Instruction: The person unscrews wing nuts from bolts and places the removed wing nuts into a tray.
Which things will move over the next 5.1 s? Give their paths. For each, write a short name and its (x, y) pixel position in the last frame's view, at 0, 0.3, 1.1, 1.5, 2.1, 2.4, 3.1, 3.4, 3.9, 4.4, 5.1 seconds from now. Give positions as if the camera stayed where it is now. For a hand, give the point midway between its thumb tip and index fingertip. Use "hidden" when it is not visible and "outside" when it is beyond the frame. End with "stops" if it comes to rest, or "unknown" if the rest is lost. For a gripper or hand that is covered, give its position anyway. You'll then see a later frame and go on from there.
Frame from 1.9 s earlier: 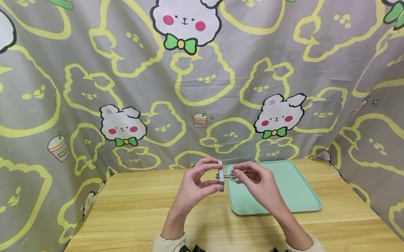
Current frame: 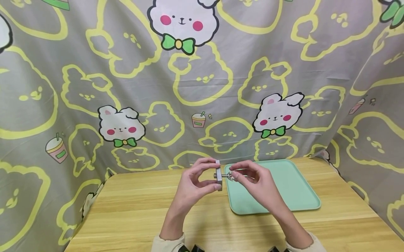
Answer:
right hand: (233, 173) (232, 174) (230, 179) (229, 183) (233, 172) (231, 176) (229, 180) (229, 183) (232, 174) (231, 175) (230, 177)

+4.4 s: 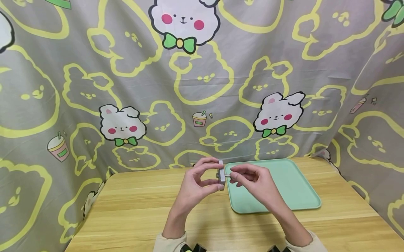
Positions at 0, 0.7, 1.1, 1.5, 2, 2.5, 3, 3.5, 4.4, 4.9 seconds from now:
right hand: (232, 174) (231, 176) (230, 180) (230, 182) (234, 171) (232, 175) (231, 177) (228, 182) (233, 173) (233, 176)

